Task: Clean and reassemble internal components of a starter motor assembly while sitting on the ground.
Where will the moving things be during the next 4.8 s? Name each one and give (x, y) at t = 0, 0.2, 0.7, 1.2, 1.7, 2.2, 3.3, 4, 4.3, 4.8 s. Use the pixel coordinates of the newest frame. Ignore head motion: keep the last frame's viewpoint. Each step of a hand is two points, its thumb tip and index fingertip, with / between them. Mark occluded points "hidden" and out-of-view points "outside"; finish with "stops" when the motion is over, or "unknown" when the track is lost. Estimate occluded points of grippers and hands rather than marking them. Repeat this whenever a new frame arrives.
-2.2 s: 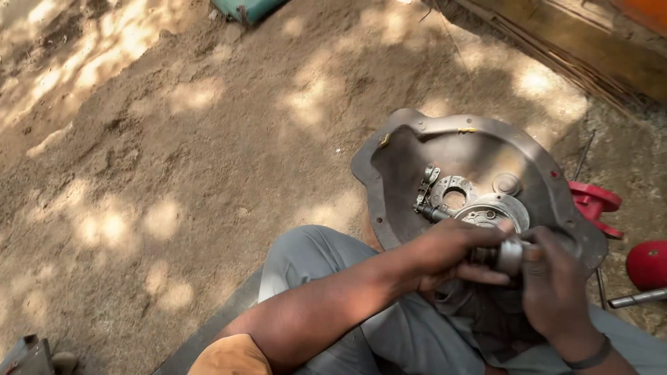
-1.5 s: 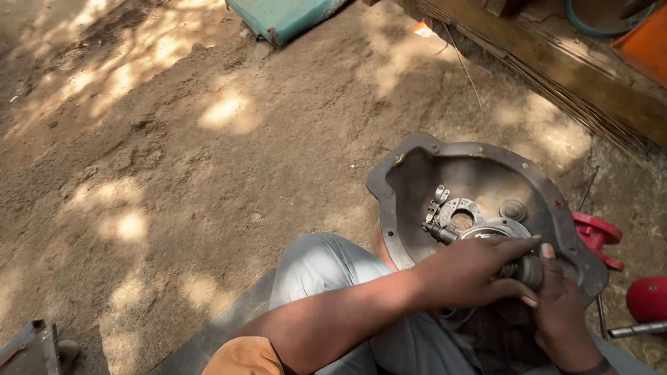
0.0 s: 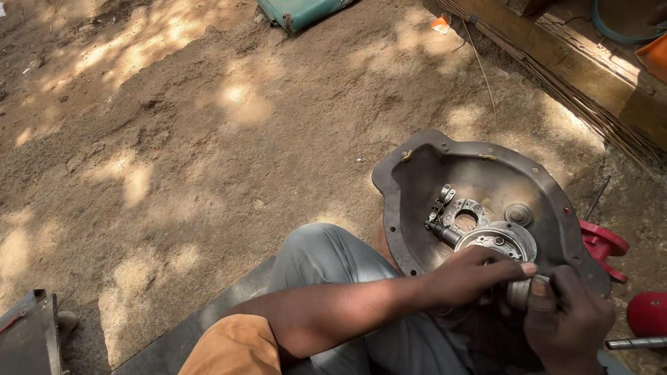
starter drive pinion gear: (518, 292) (519, 293) (525, 282) (526, 275) (500, 262) (484, 261) (493, 264) (490, 277) (487, 269) (487, 274)
left hand: (529, 270)/(523, 294) (539, 284)/(513, 303) (545, 313)/(519, 273) (522, 264)/(511, 254) (491, 233)/(490, 248) (479, 233)/(488, 249) (493, 231)/(503, 239) (506, 253)/(510, 246) (489, 237)/(498, 257) (480, 241)/(489, 265)
right hand: (540, 278)/(546, 285) (549, 283)/(546, 290) (566, 276)/(532, 287) (552, 266)/(534, 272) (517, 264)/(516, 265) (508, 260)/(510, 263) (516, 263)/(512, 262) (512, 262)/(471, 262) (523, 269)/(489, 265) (502, 275)/(511, 276)

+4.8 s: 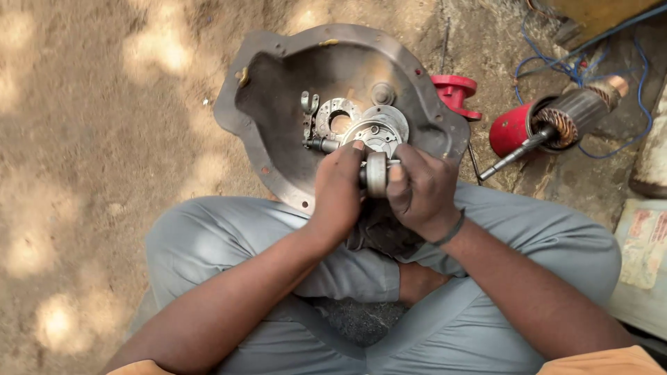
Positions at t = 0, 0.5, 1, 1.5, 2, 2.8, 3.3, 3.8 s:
starter drive pinion gear: (374, 174) (389, 172) (391, 173) (346, 134) (313, 112) (308, 110) (316, 112) (320, 115)
cup-shaped metal end cover: (372, 141) (372, 141) (372, 141) (372, 141) (372, 141) (392, 152) (436, 175) (429, 194)
small dark piece of emery cloth: hidden hidden hidden (412, 141) (443, 138) (458, 157) (513, 219) (503, 228)
left hand: (356, 145)/(375, 162) (368, 135)/(376, 144) (371, 131)/(387, 140) (378, 124)/(354, 128) (338, 120)/(317, 106) (337, 114)/(315, 97) (342, 118)/(321, 98) (345, 126)/(325, 101)
right hand: (383, 170)/(396, 164) (406, 158)/(392, 162) (416, 166)/(402, 175) (418, 123)/(419, 141) (423, 142)/(444, 136) (422, 146)/(443, 138) (469, 200)/(524, 180) (457, 226)/(500, 204)

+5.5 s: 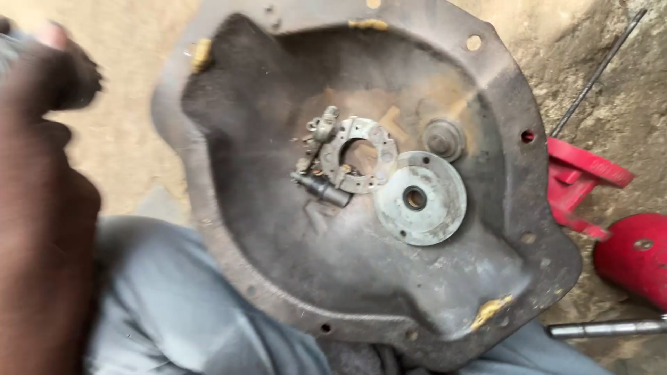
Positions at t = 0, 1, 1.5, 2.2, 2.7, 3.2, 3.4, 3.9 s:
starter drive pinion gear: (57, 73) (92, 57) (364, 183) (372, 194) (382, 181) stops
cup-shaped metal end cover: hidden outside (504, 304) (453, 234) stops
armature with copper windings and shaft: (615, 329) (615, 329) (615, 329) (615, 329) outside outside outside outside
left hand: (44, 68)/(8, 47) (136, 132)/(126, 117) (408, 308)/(409, 253) (402, 321)/(421, 285) (410, 277)/(401, 244) (409, 261)/(404, 239) (399, 227)/(396, 221) (418, 253)/(409, 238)
right hand: (348, 133)/(350, 115) outside outside outside/(648, 370) outside outside outside outside

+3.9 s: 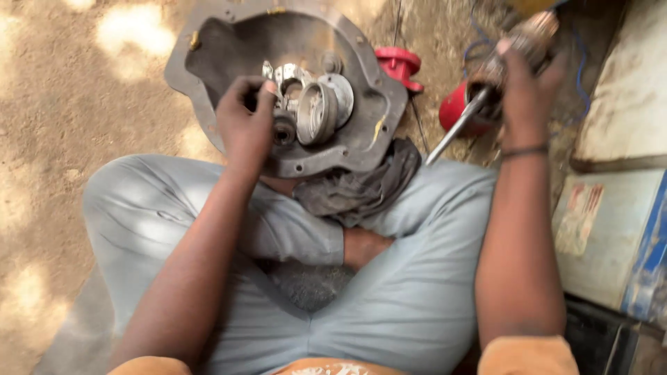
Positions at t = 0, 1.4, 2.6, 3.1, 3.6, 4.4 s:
cup-shaped metal end cover: (317, 112) (280, 63) (317, 83) (326, 94) (340, 74) (320, 85)
armature with copper windings and shaft: (516, 57) (365, 128) (356, 134) (359, 136) (373, 126) (356, 130)
left hand: (271, 85)/(267, 86) (290, 92)/(281, 45) (288, 67)/(308, 64) (314, 84)/(320, 79) (290, 82)/(283, 41) (305, 85)/(318, 63)
right hand: (502, 52)/(544, 43) (342, 138)/(383, 84) (323, 148)/(350, 98) (327, 148)/(353, 101) (350, 129)/(365, 91) (325, 142)/(347, 91)

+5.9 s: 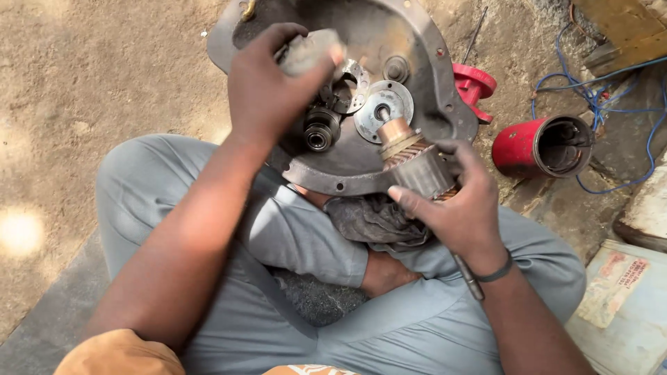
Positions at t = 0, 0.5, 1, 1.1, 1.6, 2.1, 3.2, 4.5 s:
cup-shaped metal end cover: (310, 54) (334, 60) (332, 68) stops
armature with copper windings and shaft: (419, 172) (487, 149) (473, 147) (464, 148) (478, 135) (587, 136) (560, 140) (524, 152)
flat round metal bearing plate: (382, 111) (382, 111) (435, 109) (430, 109) (440, 95) (445, 132) outside hidden
left hand: (336, 58)/(304, 33) (377, 116)/(372, 82) (409, 141)/(394, 73) (407, 142)/(392, 74) (397, 89)/(394, 74) (396, 90)/(397, 101) (456, 160)/(503, 133) (558, 122)/(573, 89)
right hand: (394, 191)/(432, 146) (480, 149)/(496, 138) (475, 142)/(476, 138) (466, 145)/(469, 138) (501, 132)/(465, 133) (608, 136)/(575, 104) (602, 137)/(539, 111) (503, 170)/(438, 180)

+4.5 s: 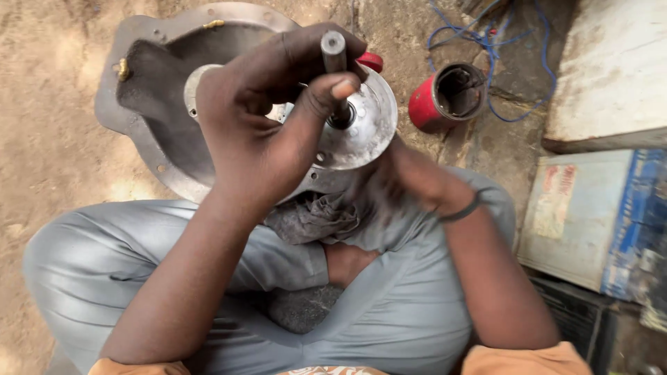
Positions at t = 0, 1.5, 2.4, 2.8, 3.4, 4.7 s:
armature with copper windings and shaft: (339, 109) (362, 137) (376, 145) (363, 150) (342, 180) (317, 103)
flat round metal bearing plate: (352, 117) (373, 144) (403, 141) (402, 145) (406, 183) (329, 87)
left hand: (349, 76)/(345, 46) (346, 90)/(399, 85) (397, 180)/(395, 105) (399, 190)/(391, 78) (407, 237)/(397, 66) (338, 135)/(326, 61)
right hand: (388, 125)/(350, 153) (345, 176)/(369, 109) (364, 190)/(389, 78) (362, 227)/(420, 60) (332, 279)/(425, 59) (301, 130)/(322, 43)

